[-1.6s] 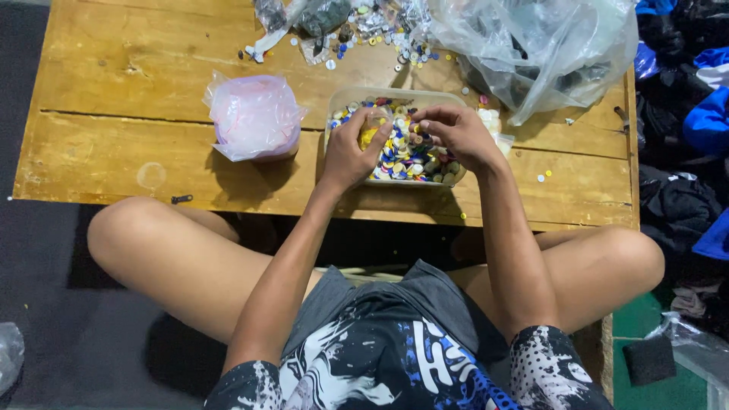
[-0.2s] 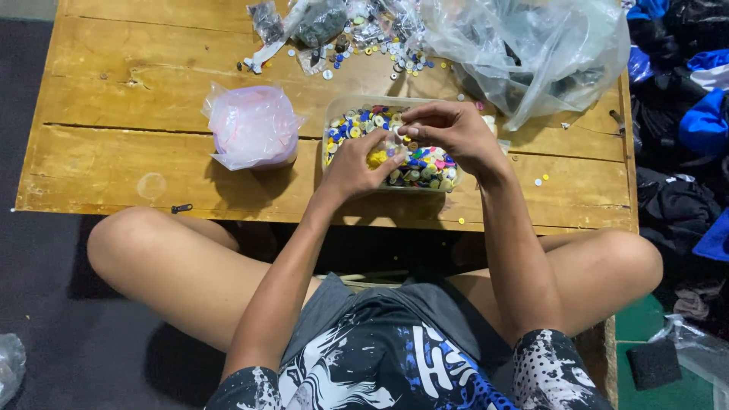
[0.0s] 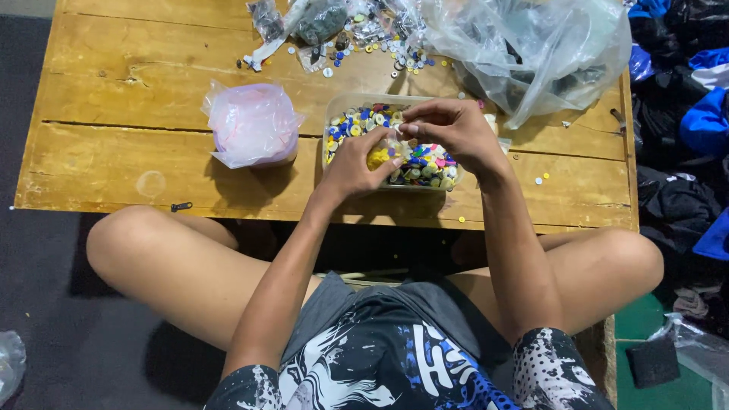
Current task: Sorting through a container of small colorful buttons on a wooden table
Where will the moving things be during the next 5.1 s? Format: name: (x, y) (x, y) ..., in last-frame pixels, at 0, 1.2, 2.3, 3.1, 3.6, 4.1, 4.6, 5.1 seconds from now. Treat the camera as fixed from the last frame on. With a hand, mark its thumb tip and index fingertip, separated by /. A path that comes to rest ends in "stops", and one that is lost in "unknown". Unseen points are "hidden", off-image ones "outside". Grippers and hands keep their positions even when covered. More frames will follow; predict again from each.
small clear bag of yellow buttons: (383, 151) (384, 149) (383, 154) (386, 154) (357, 128) stops
left hand: (398, 166)/(398, 143) (392, 162)/(397, 145) (389, 162)/(396, 148) (396, 164)/(404, 138) (379, 127)/(369, 115) (368, 118)/(363, 112) stops
right hand: (403, 131)/(402, 115) (402, 142)/(397, 135) (402, 157)/(397, 151) (428, 134)/(426, 127) (403, 150)/(402, 139) (395, 157)/(386, 145) (421, 137)/(410, 120) (407, 141)/(409, 127)

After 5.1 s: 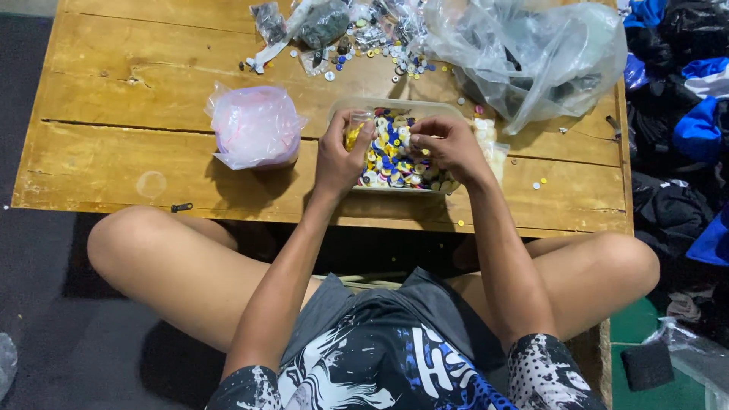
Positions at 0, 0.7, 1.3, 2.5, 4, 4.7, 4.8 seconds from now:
small clear bag of yellow buttons: (357, 131) (357, 132) (358, 134) (359, 136) (375, 149) (379, 151) (372, 141)
left hand: (372, 123)/(366, 116) (375, 124)/(369, 118) (376, 126)/(368, 119) (378, 127)/(372, 120) (391, 157)/(397, 135) (402, 158)/(396, 137) (396, 142)/(389, 129)
right hand: (408, 144)/(409, 131) (410, 143)/(405, 127) (401, 136)/(398, 138) (426, 126)/(417, 116) (403, 152)/(390, 146) (405, 130)/(401, 126) (406, 129)/(403, 121)

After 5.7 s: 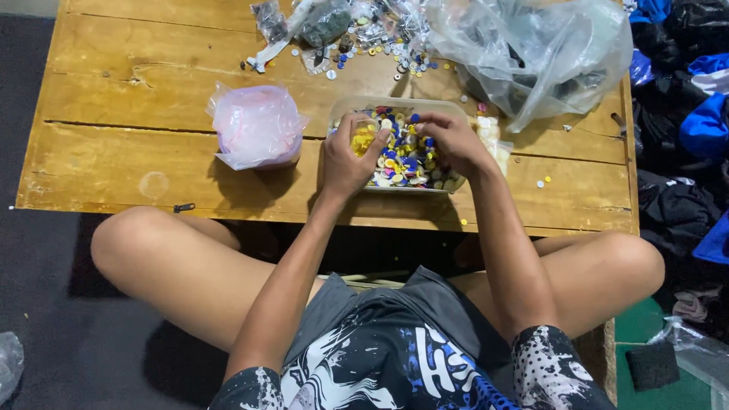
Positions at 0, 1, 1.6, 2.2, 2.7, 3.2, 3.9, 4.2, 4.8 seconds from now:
left hand: (389, 132)/(371, 123) (380, 126)/(372, 122) (376, 125)/(370, 124) (379, 126)/(373, 124) stops
right hand: (417, 129)/(411, 119) (376, 172)/(382, 141) (400, 145)/(392, 125) (428, 136)/(417, 123) (410, 152)/(403, 144) (432, 140)/(420, 121) (440, 135)/(426, 126) (416, 159)/(405, 151) (408, 141)/(412, 135)

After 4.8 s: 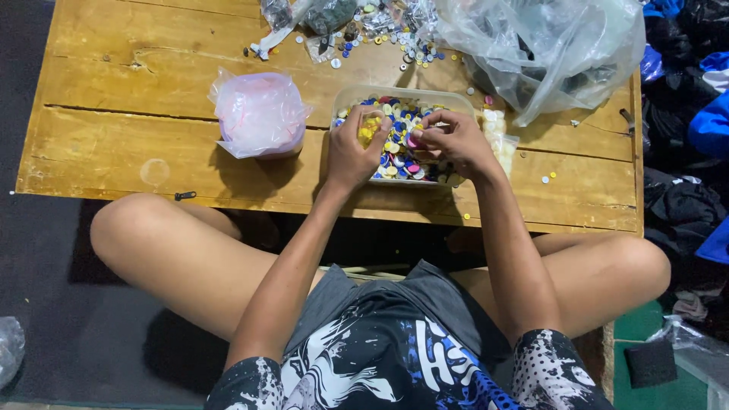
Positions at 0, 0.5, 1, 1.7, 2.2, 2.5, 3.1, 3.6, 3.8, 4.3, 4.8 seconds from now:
small clear bag of yellow buttons: (369, 129) (369, 130) (369, 128) (373, 131) (375, 129) (391, 144) (396, 148) (384, 136) stops
left hand: (388, 120)/(380, 119) (388, 121)/(381, 120) (389, 120)/(382, 118) (392, 123)/(385, 121) (396, 124)/(389, 122) (404, 153)/(398, 134) (402, 159)/(394, 145) (401, 136)/(391, 131) (401, 138)/(391, 130) (400, 137)/(390, 130) (402, 143)/(394, 133)
right hand: (413, 133)/(417, 126) (412, 132)/(417, 122) (411, 130)/(412, 119) (423, 129)/(417, 118) (410, 121)/(413, 116) (430, 124)/(425, 107) (408, 141)/(406, 112) (418, 151)/(410, 140) (415, 149)/(408, 141) (416, 133)/(417, 115) (421, 130)/(427, 109)

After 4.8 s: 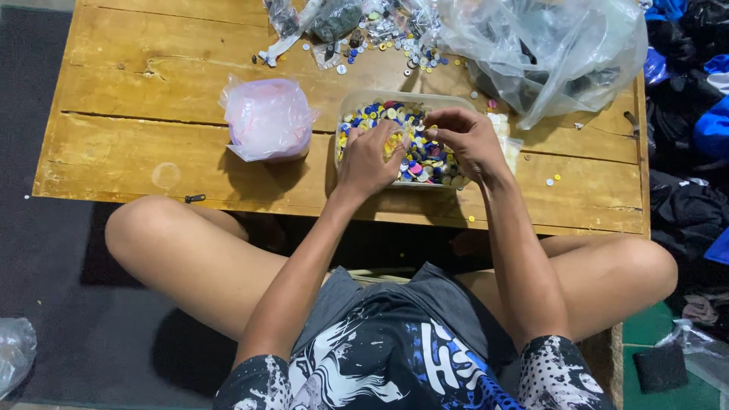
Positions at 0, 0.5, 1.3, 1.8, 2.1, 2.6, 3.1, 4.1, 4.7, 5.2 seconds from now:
right hand: (425, 134)/(431, 113) (418, 145)/(420, 126) (435, 135)/(431, 124) (411, 146)/(404, 133) (409, 144)/(412, 137) (427, 128)/(427, 125) (426, 138)/(426, 119) (429, 132)/(425, 117) (427, 133)/(426, 123) (439, 124)/(431, 112)

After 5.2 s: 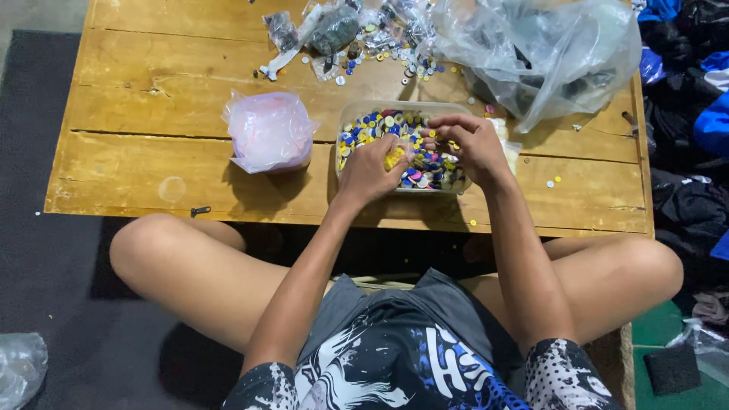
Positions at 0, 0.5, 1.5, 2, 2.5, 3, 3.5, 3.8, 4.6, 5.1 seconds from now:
small clear bag of yellow buttons: (396, 155) (396, 163) (395, 156) (395, 155) (396, 157) (399, 160) (399, 157) (378, 141) (364, 136) (367, 138)
left hand: (406, 166)/(394, 157) (409, 179)/(401, 162) (408, 165)/(394, 156) (407, 164)/(396, 155) (409, 168)/(395, 158) (411, 170)/(398, 159) (411, 166)/(402, 156) (396, 140)/(386, 133) (378, 127)/(371, 131) (381, 132)/(375, 130)
right hand: (436, 133)/(428, 121) (431, 150)/(408, 124) (440, 146)/(422, 127) (443, 145)/(428, 124) (437, 135)/(434, 107) (432, 121)/(428, 101) (436, 114)/(432, 90) (417, 138)/(417, 125) (431, 144)/(421, 135) (441, 129)/(431, 118)

